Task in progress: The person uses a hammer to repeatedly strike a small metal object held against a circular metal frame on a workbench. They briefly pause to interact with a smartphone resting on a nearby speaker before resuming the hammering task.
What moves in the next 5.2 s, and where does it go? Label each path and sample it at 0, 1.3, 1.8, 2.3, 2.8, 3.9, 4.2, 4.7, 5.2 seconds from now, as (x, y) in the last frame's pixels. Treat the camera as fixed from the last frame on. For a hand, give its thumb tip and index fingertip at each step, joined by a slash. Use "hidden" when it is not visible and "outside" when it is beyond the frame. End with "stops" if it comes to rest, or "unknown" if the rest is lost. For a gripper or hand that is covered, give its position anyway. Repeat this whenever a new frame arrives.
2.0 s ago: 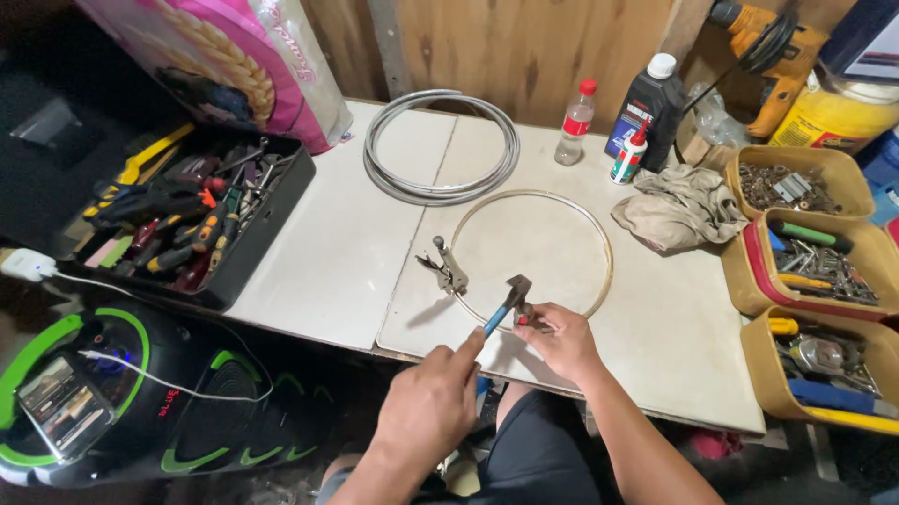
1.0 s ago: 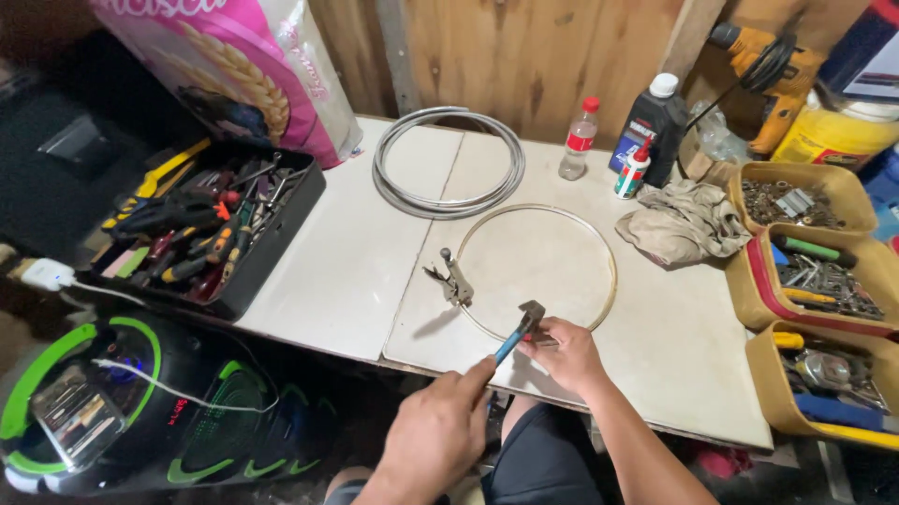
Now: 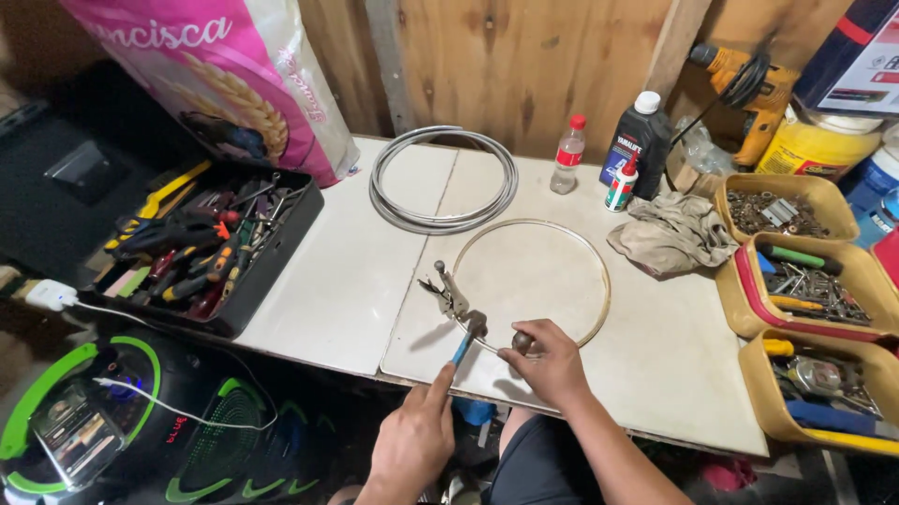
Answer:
blue-handled claw hammer: (457, 361) (455, 375) (456, 375) (456, 375) (455, 376) (468, 356) (460, 346) (463, 349) (477, 374)
round-headed metal punch with red grip: (523, 344) (540, 337) (531, 339) (528, 343) (526, 341) (513, 344) stops
left hand: (448, 405)/(451, 365) (446, 427)/(451, 381) (447, 426)/(451, 381) (446, 426)/(451, 382) (446, 427)/(450, 383) (461, 404)/(455, 364) (451, 393)/(450, 347) (457, 390)/(452, 346) (466, 415)/(470, 378)
right hand: (502, 352)/(512, 326) (536, 342)/(547, 319) (519, 346)/(527, 326) (513, 353)/(524, 326) (513, 350)/(524, 325) (506, 359)/(507, 334) (506, 358)/(508, 336) (505, 361)/(515, 324) (502, 361)/(516, 320)

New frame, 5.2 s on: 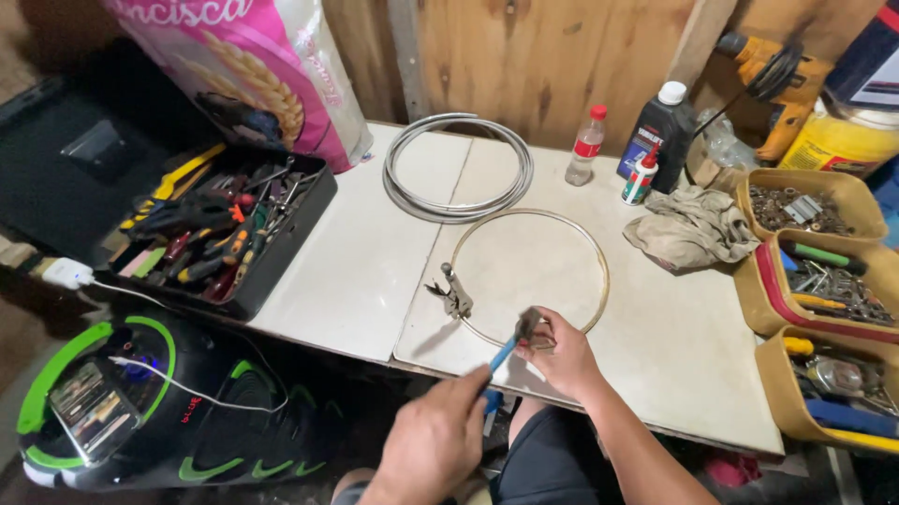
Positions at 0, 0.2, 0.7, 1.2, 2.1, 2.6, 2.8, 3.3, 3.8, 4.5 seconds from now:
blue-handled claw hammer: (494, 363) (471, 329) (476, 361) (458, 358) (467, 361) (467, 362) (466, 361) (464, 361) (493, 355) (497, 337)
round-headed metal punch with red grip: (525, 337) (523, 337) (522, 336) (526, 336) (552, 331) (540, 333) (539, 334) (529, 330) stops
left hand: (482, 404)/(487, 367) (462, 379)/(454, 326) (470, 406)/(467, 366) (451, 409)/(451, 365) (460, 411)/(457, 366) (459, 412)/(458, 368) (459, 413)/(457, 368) (462, 401)/(455, 361) (485, 399)/(484, 357) (485, 380)/(486, 332)
right hand: (515, 352)/(530, 311) (517, 351)/(529, 313) (513, 351)/(523, 311) (517, 346)/(521, 325) (568, 323)/(566, 317) (537, 340)/(540, 320) (535, 342)/(540, 321) (521, 341)/(525, 325) (519, 346)/(522, 328) (516, 349)/(522, 330)

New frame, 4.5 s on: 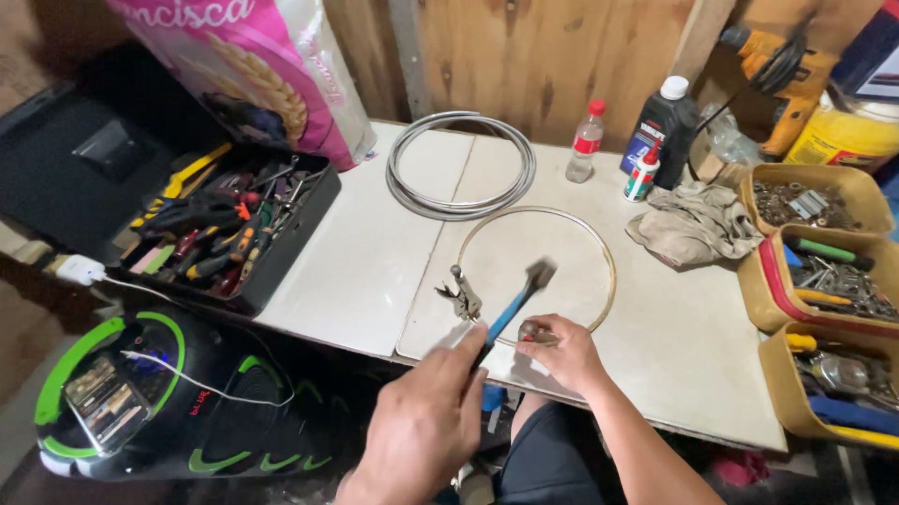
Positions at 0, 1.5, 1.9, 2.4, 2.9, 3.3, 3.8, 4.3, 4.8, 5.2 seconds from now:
blue-handled claw hammer: (494, 331) (461, 360) (464, 358) (467, 358) (467, 358) (467, 359) (467, 356) (473, 342) (476, 345) (485, 362)
left hand: (483, 373)/(483, 326) (452, 405)/(454, 366) (455, 412)/(459, 364) (457, 412)/(461, 365) (458, 412)/(461, 367) (460, 413)/(462, 366) (463, 402)/(456, 359) (463, 389)/(463, 349) (464, 389)/(465, 350) (469, 413)/(476, 367)
right hand: (518, 344)/(524, 326) (516, 351)/(522, 324) (522, 340)/(528, 324) (544, 327)/(548, 317) (525, 335)/(529, 330) (506, 345)/(518, 330) (507, 343)/(513, 325) (504, 346)/(513, 324) (503, 347)/(513, 325) (505, 348)/(513, 334)

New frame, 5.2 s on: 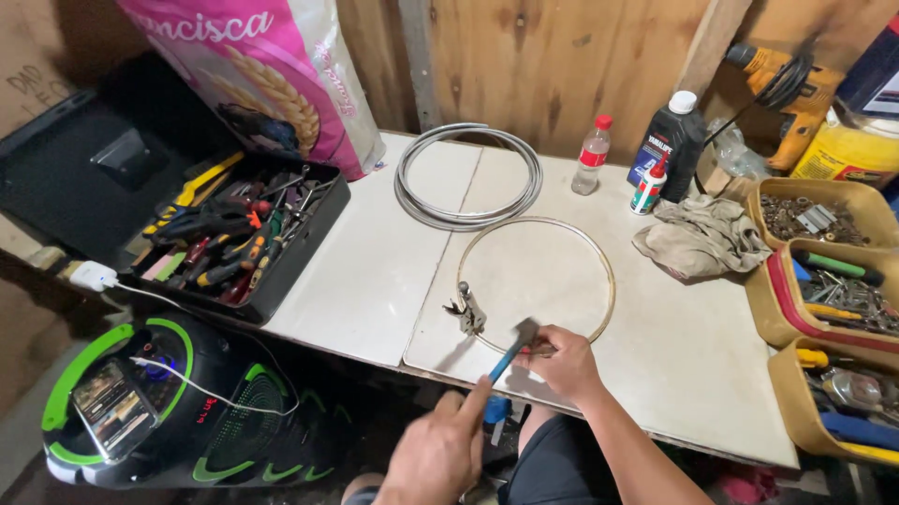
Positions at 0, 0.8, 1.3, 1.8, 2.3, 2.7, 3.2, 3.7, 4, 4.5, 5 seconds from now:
blue-handled claw hammer: (494, 373) (490, 370) (469, 368) (473, 370) (477, 370) (476, 371) (471, 378) (462, 403) (462, 397) (462, 398) (469, 401)
round-headed metal punch with red grip: (528, 345) (525, 346) (528, 344) (556, 350) (563, 345) (552, 332) (544, 324) (544, 331) (544, 336) (535, 339) (530, 341)
left hand: (478, 425)/(486, 378) (482, 415)/(480, 375) (457, 422)/(463, 378) (463, 424)/(467, 379) (467, 435)/(470, 380) (472, 439)/(471, 380) (468, 442)/(469, 384) (455, 455)/(454, 410) (457, 452)/(454, 407) (457, 450)/(454, 407) (466, 452)/(459, 409)
right hand: (513, 360)/(521, 345) (508, 361)/(517, 347) (520, 354)/(526, 333) (564, 356)/(563, 343) (578, 329)/(575, 318) (548, 339)/(551, 311) (540, 330)/(542, 304) (543, 334)/(543, 306) (542, 348)/(544, 319) (534, 352)/(534, 321) (529, 357)/(528, 324)

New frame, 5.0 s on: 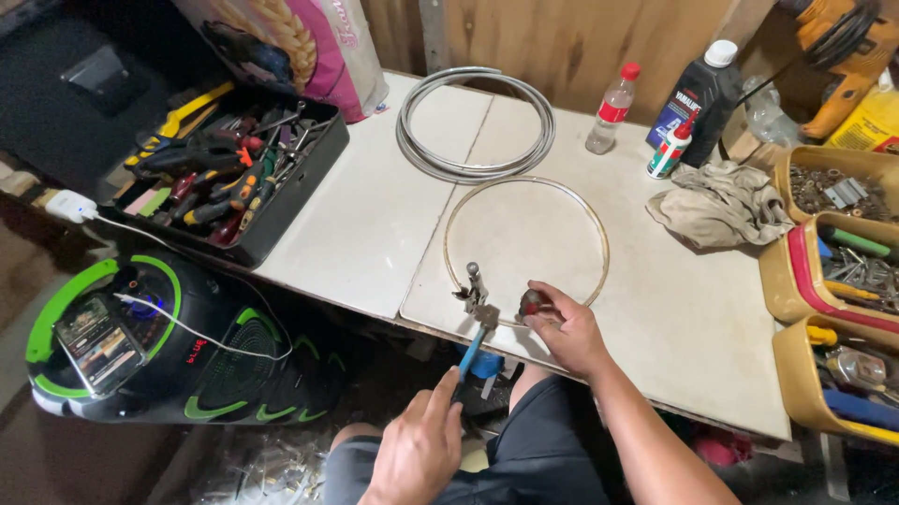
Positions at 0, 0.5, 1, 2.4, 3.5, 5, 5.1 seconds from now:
blue-handled claw hammer: (465, 361) (500, 336) (500, 335) (498, 330) (485, 334) (391, 277) (391, 277)
locking pliers: (472, 290) (472, 290) (472, 290) (472, 290) (472, 290) (460, 283) (455, 285)
left hand: (459, 410)/(454, 368) (483, 392)/(492, 341) (495, 388)/(493, 341) (487, 382)/(487, 338) (478, 381)/(475, 341) (465, 294)/(460, 290) (460, 295)/(453, 292)
right hand: (529, 320)/(531, 285) (527, 324)/(521, 300) (525, 325)/(520, 303) (528, 323)/(523, 304) (526, 324)/(522, 302) (468, 273)/(458, 268) (465, 273)/(458, 270)

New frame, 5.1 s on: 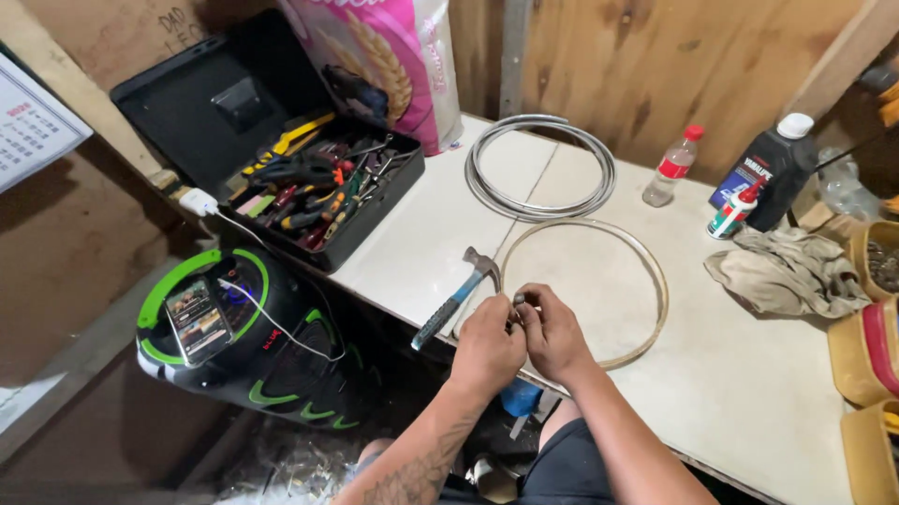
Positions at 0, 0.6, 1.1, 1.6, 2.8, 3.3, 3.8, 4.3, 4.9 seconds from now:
blue-handled claw hammer: (454, 300) (454, 300) (454, 300) (454, 300) (527, 387) stops
round-headed metal punch with red grip: hidden (684, 405) (684, 405) (684, 405) (599, 358) (628, 363) (608, 359) stops
circular metal frame: (583, 295) (660, 329) (660, 329) (660, 329) (579, 293) stops
locking pliers: (515, 310) (521, 331) (453, 364) hidden hidden hidden hidden hidden hidden
left hand: (515, 323)/(509, 319) (520, 341)/(518, 325) (464, 382)/(477, 371) (335, 175)/(321, 145) (516, 417)/(515, 387) stops
right hand: (524, 302)/(517, 298) (527, 293)/(517, 286) (491, 470)/(472, 446) (707, 446)/(715, 423) (594, 370)/(595, 346) (635, 371)/(634, 349) (607, 367)/(612, 345) stops

